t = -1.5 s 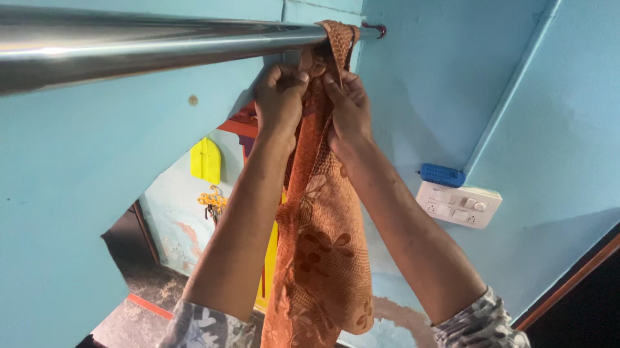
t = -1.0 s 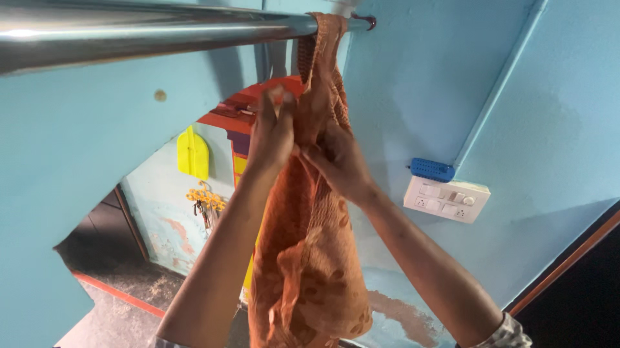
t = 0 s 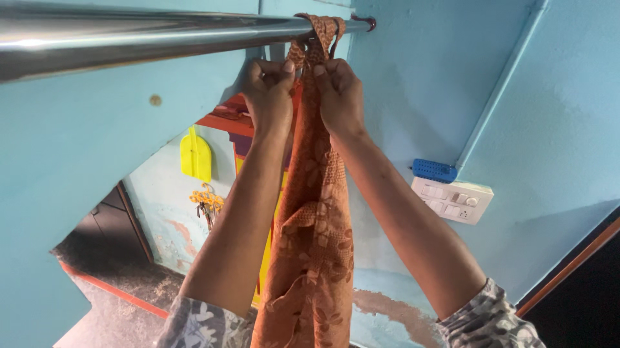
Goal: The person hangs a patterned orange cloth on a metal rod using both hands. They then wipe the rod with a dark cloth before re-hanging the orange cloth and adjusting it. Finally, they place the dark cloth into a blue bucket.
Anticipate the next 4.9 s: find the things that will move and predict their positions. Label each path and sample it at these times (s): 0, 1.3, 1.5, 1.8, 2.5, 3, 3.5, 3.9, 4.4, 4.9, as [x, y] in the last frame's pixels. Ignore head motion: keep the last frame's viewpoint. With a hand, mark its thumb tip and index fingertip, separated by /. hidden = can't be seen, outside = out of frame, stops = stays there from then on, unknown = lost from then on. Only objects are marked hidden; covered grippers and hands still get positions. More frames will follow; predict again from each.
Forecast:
orange patterned curtain: [312, 203] [305, 193] [305, 195] [306, 195] [312, 193] [299, 230] [243, 284] stops
left hand: [291, 61]/[284, 67] [294, 53]/[285, 38] [296, 56]/[286, 46] [298, 57]/[285, 38] [310, 93]/[301, 89] [282, 150]/[277, 131] [225, 256]/[242, 233] outside outside outside
right hand: [317, 66]/[315, 74] [307, 73]/[302, 50] [307, 69]/[302, 52] [316, 68]/[316, 56] [324, 64]/[322, 52] [334, 60]/[331, 45] [238, 201]/[234, 189] [113, 305]/[112, 298] [51, 319]/[46, 313] [63, 310]/[31, 306]

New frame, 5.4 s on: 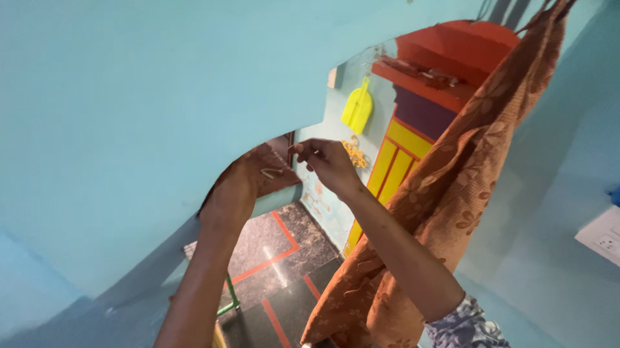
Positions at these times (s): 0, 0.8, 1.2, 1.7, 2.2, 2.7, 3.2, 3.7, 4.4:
orange patterned curtain: [450, 189] [488, 178] [502, 164] [505, 161] [510, 164] [518, 155] [509, 156] [509, 162] [504, 166]
left hand: [250, 164]/[246, 153] [553, 33]/[542, 21] [564, 8]/[550, 19] [544, 11]/[535, 20] [565, 14]/outside [576, 19]/[564, 25] [571, 3]/[560, 12] outside [558, 7]/[564, 6]
right hand: [298, 149]/[293, 153] [560, 102]/[555, 101] [602, 31]/[602, 32] [589, 1]/[568, 14] [615, 52]/[579, 77] [584, 26]/[575, 46] outside/[600, 21] outside/[606, 8] [590, 21]/[586, 14]

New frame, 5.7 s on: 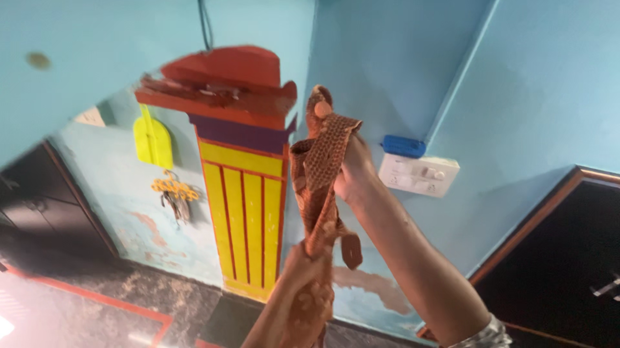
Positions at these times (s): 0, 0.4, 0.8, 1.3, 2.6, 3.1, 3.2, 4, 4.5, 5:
orange patterned curtain: [318, 208] [305, 268] [301, 290] [321, 277] [338, 277] [296, 322] outside outside [319, 240] outside
left hand: [329, 250]/[322, 243] [285, 225]/[300, 218] [274, 252]/[275, 231] [312, 247]/[298, 239] [327, 215]/[338, 219] [276, 311]/[273, 307] [267, 326]/[266, 322] [250, 336]/[244, 323] [245, 324]/[237, 314] [248, 344]/[236, 335]
right hand: [332, 123]/[323, 124] [324, 275]/[322, 249] [356, 227]/[349, 215] [332, 266]/[335, 244] [357, 329]/[359, 271] [339, 340]/[348, 317] [331, 345]/[329, 310] outside [333, 217]/[333, 204] [293, 329]/[292, 321]

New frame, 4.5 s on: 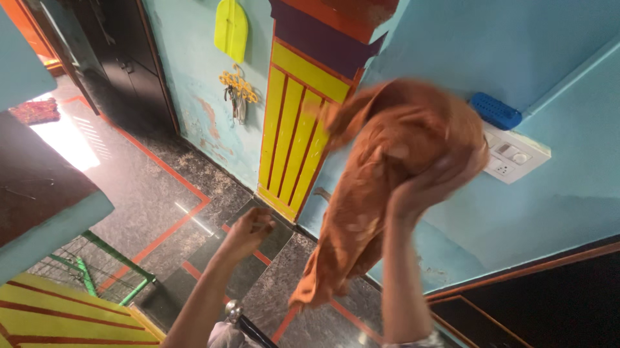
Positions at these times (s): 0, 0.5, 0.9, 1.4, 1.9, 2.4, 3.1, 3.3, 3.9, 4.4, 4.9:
orange patterned curtain: [378, 169] [304, 302] [278, 290] outside outside outside outside outside hidden hidden hidden
black wiping cloth: hidden hidden outside outside outside outside [13, 127] [40, 117] outside hidden hidden
left hand: [275, 224]/[270, 213] [272, 242]/[264, 231] [286, 270]/[268, 224] [173, 318]/[174, 281] outside/[119, 313] outside outside outside unknown
right hand: [401, 153]/[407, 139] [314, 249]/[316, 242] [286, 232]/[282, 226] [207, 313]/[206, 271] [151, 324]/[139, 312] [30, 280]/[25, 267] outside [30, 71]/[16, 46] [196, 19]/[249, 13] unknown

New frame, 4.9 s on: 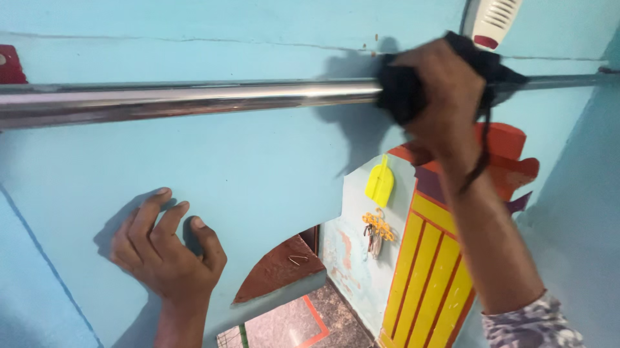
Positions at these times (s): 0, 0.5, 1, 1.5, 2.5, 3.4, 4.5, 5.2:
black wiping cloth: [441, 82] [310, 87] [450, 92] [551, 76] [602, 71] [577, 76] [607, 73] outside
left hand: [188, 216]/[181, 207] [197, 219]/[190, 209] [228, 230]/[229, 218] [405, 167]/[410, 149] [443, 126]/[452, 81] [435, 126]/[439, 87] [501, 113]/[532, 88] [502, 128]/[560, 72]
right hand: [387, 87]/[400, 71] [258, 147]/[277, 57] [400, 116]/[417, 71] [489, 97]/[514, 59] [550, 78]/[589, 58] [521, 93]/[555, 60] [558, 97]/[593, 58] [586, 81]/[618, 57]

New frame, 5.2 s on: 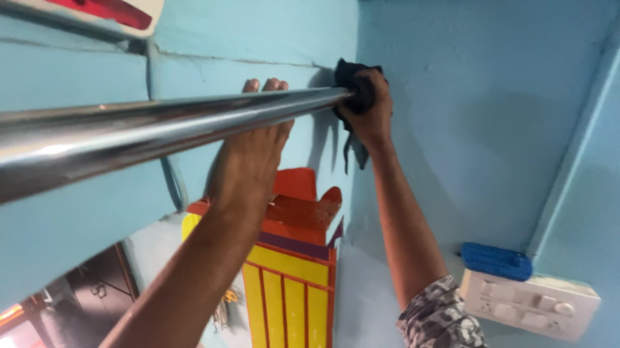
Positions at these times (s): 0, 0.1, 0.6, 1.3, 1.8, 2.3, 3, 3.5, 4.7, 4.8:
black wiping cloth: [358, 95] [359, 97] [364, 104] [363, 102] [370, 94] [356, 89] [309, 98] [287, 109] hidden hidden
left hand: [253, 186]/[293, 104] [248, 184]/[290, 105] [242, 176]/[284, 108] [269, 136]/[280, 94] [287, 98]/[289, 87] [282, 136]/[298, 92] [280, 139]/[288, 116] outside unknown
right hand: [339, 106]/[356, 80] [345, 101]/[359, 79] [360, 112]/[358, 80] [371, 79]/[370, 63] [371, 81]/[372, 80] [362, 80]/[368, 74] [290, 131]/[291, 80] [264, 141]/[280, 75] unknown

